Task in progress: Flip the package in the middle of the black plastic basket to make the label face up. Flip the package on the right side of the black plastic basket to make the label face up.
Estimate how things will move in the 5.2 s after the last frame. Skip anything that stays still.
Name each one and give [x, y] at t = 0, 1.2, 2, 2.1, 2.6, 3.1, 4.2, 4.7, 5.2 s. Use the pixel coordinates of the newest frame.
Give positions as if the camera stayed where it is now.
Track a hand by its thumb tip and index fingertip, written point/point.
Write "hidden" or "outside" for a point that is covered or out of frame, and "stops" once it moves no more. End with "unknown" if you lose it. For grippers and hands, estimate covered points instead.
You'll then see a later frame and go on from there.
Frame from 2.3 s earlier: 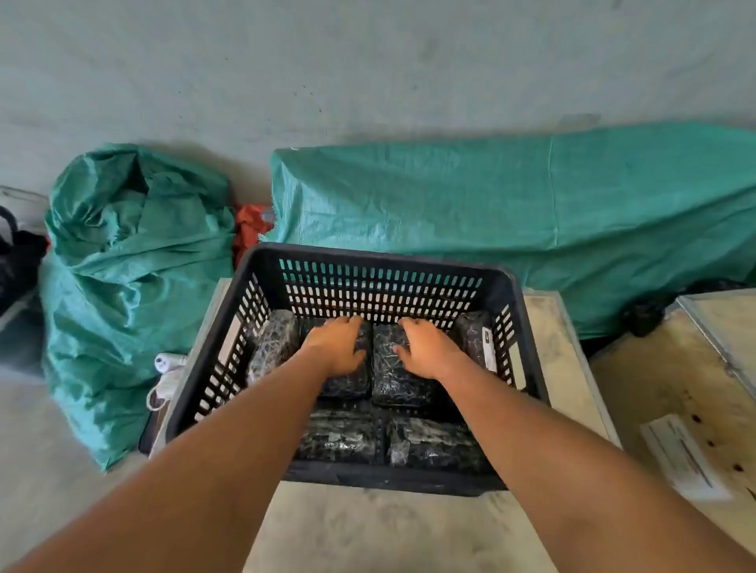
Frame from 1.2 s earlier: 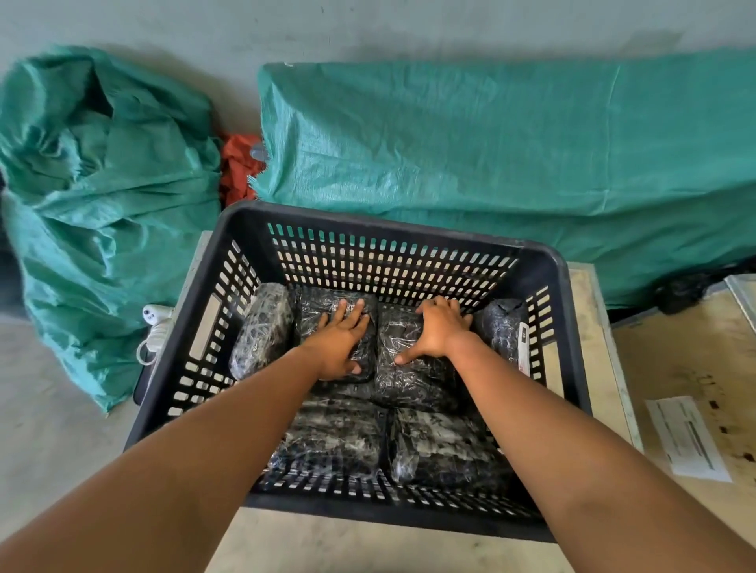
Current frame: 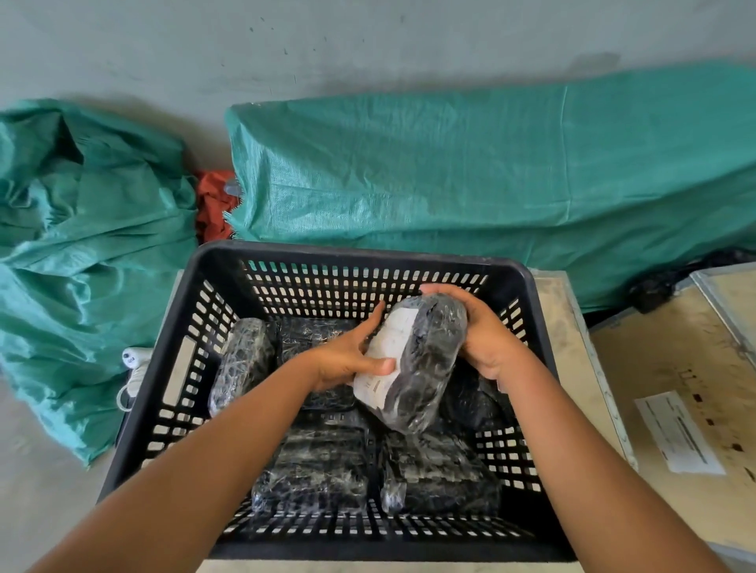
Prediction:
black plastic-wrapped package: [410, 362] [401, 365] [401, 369] [402, 377] [402, 377] [402, 377] [402, 377] [402, 377] hidden
dark grey mailer package with red-printed label: [477, 393] [477, 393] [477, 393] [477, 393] [496, 392] [474, 379] [474, 433] [438, 517] [480, 451]
left hand: [398, 375]/[385, 305] [387, 381]/[384, 320] [388, 388]/[379, 327] [389, 392]/[384, 333] [389, 397]/[397, 349] [387, 396]/[396, 348] [429, 389]/[439, 321] [367, 336]/[357, 241] [418, 381]/[409, 294]
right hand: [428, 321]/[417, 295] [404, 387]/[420, 316] [421, 367]/[419, 321] [429, 346]/[428, 314] [462, 369]/[484, 317] [443, 353]/[450, 320] [482, 297]/[490, 278] [465, 366]/[481, 304] [447, 368]/[458, 297]

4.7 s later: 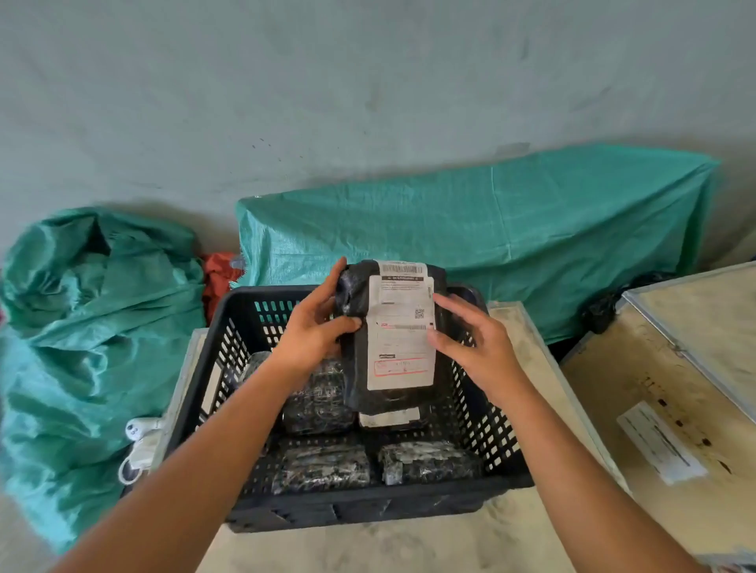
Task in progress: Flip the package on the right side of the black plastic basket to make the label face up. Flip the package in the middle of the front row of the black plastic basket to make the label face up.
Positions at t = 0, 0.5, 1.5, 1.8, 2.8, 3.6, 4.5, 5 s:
dark grey mailer package with red-printed label: [395, 337] [409, 349] [390, 377] [390, 376] [397, 408] stops
black bubble-wrapped package: [429, 462] [429, 462] [429, 462] [429, 462] [423, 464] [424, 402] [416, 329] [394, 353]
left hand: [358, 325]/[346, 262] [400, 366]/[387, 307] [384, 395]/[370, 335] [382, 390]/[370, 334] [405, 486]/[416, 447] [396, 395]/[413, 366] [402, 362]/[381, 283] [388, 378]/[366, 322]
right hand: [427, 336]/[433, 296] [419, 350]/[423, 305] [400, 392]/[404, 343] [399, 390]/[403, 341] [449, 487]/[433, 449] [454, 382]/[458, 340] [440, 324]/[441, 291] [406, 342]/[406, 316]

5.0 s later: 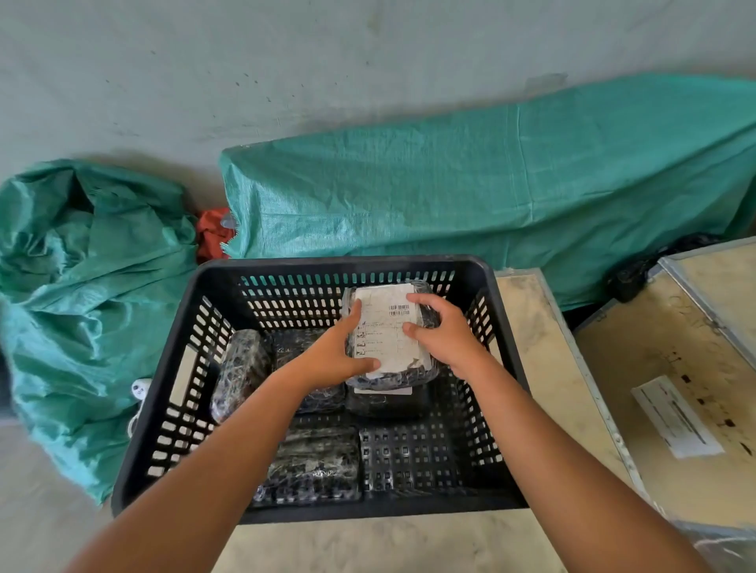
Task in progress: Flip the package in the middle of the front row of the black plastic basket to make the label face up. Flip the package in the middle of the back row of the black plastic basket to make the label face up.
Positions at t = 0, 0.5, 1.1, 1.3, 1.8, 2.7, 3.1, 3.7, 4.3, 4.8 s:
black plastic-wrapped package: [308, 367] [308, 367] [308, 367] [308, 367] [308, 367] [291, 362] [281, 350] [289, 352] [279, 365] [277, 365]
left hand: [380, 367]/[358, 301] [374, 377]/[362, 310] [373, 377]/[363, 308] [375, 368]/[359, 306] [230, 340]/[234, 306] [182, 368]/[200, 331] [182, 364]/[197, 322] [274, 359]/[263, 294] [282, 354]/[282, 295] [282, 354]/[281, 298]
right hand: [403, 326]/[404, 296] [409, 341]/[410, 310] [408, 342]/[409, 313] [410, 343]/[412, 313] [304, 360]/[303, 338] [292, 404]/[283, 356] [303, 362]/[277, 334] [304, 320]/[304, 295] [298, 330]/[305, 303] [290, 346]/[306, 306]

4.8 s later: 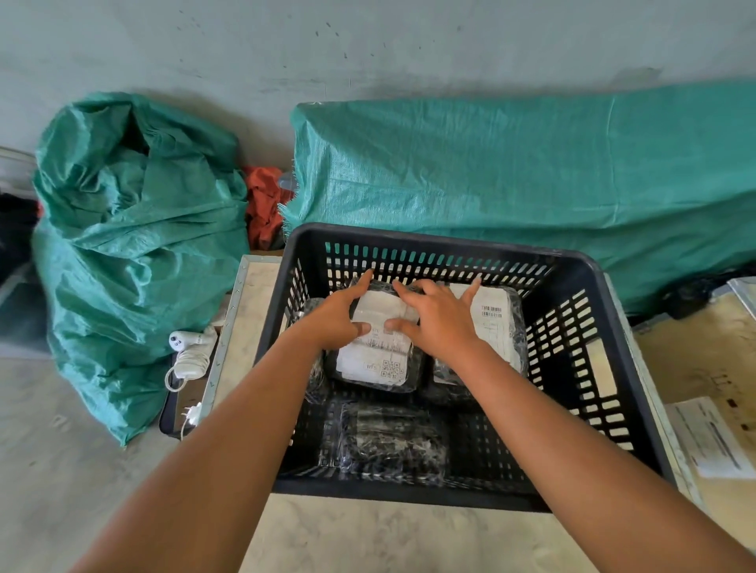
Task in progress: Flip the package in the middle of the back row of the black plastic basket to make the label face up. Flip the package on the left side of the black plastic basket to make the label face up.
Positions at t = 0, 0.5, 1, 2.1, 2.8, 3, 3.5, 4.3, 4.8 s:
black plastic-wrapped package: [380, 340] [377, 349] [379, 345] [378, 375] stops
grey-black bubble-wrapped package: [315, 351] [315, 351] [315, 351] [321, 350] [325, 352] [330, 352] [398, 315] [391, 300] [378, 333]
left hand: [367, 328]/[369, 270] [355, 354]/[352, 300] [355, 368]/[355, 320] [296, 324]/[290, 276] [287, 322]/[293, 273] [287, 322]/[292, 275] [357, 289]/[360, 212] [365, 298]/[365, 245] [359, 334]/[353, 289]
right hand: [383, 321]/[395, 282] [386, 327]/[389, 309] [396, 369]/[399, 322] [306, 359]/[319, 311] [314, 365]/[324, 318] [334, 348]/[333, 304] [465, 269]/[422, 230] [405, 336]/[424, 252] [383, 363]/[400, 288]

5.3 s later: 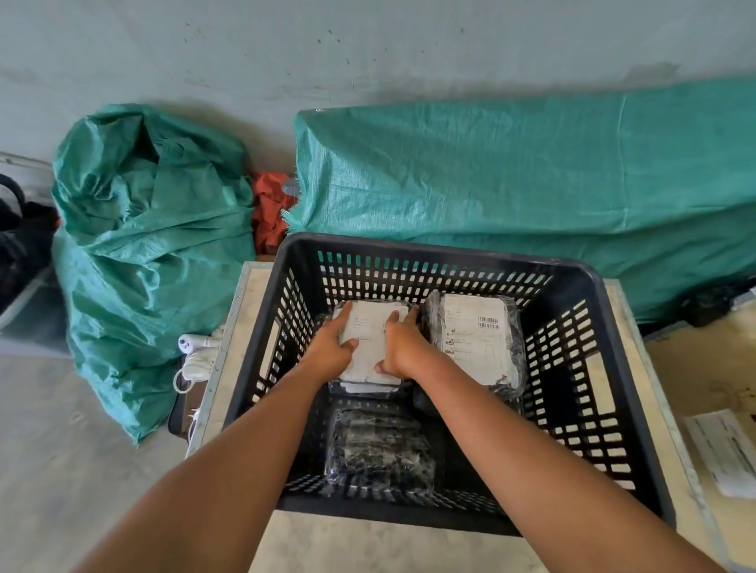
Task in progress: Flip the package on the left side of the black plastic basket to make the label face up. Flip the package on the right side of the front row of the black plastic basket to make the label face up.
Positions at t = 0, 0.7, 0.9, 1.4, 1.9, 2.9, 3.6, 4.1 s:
grey-black bubble-wrapped package: [371, 344] [364, 370] [374, 390] stops
black plastic-wrapped package: [380, 449] [380, 449] [380, 449] [386, 453] [390, 423] [421, 337] [378, 326] [375, 328]
left hand: [354, 342]/[349, 302] [369, 336]/[365, 307] [373, 375]/[377, 346] [344, 468]/[377, 441] [357, 435]/[382, 386] [383, 392]/[381, 269] [358, 348]/[359, 287] [355, 347]/[355, 290]
right hand: [378, 364]/[399, 302] [398, 374]/[405, 333] [410, 406]/[408, 370] [417, 477]/[393, 452] [420, 420]/[410, 411] [475, 341]/[471, 270] [391, 332]/[405, 288] [378, 345]/[392, 295]

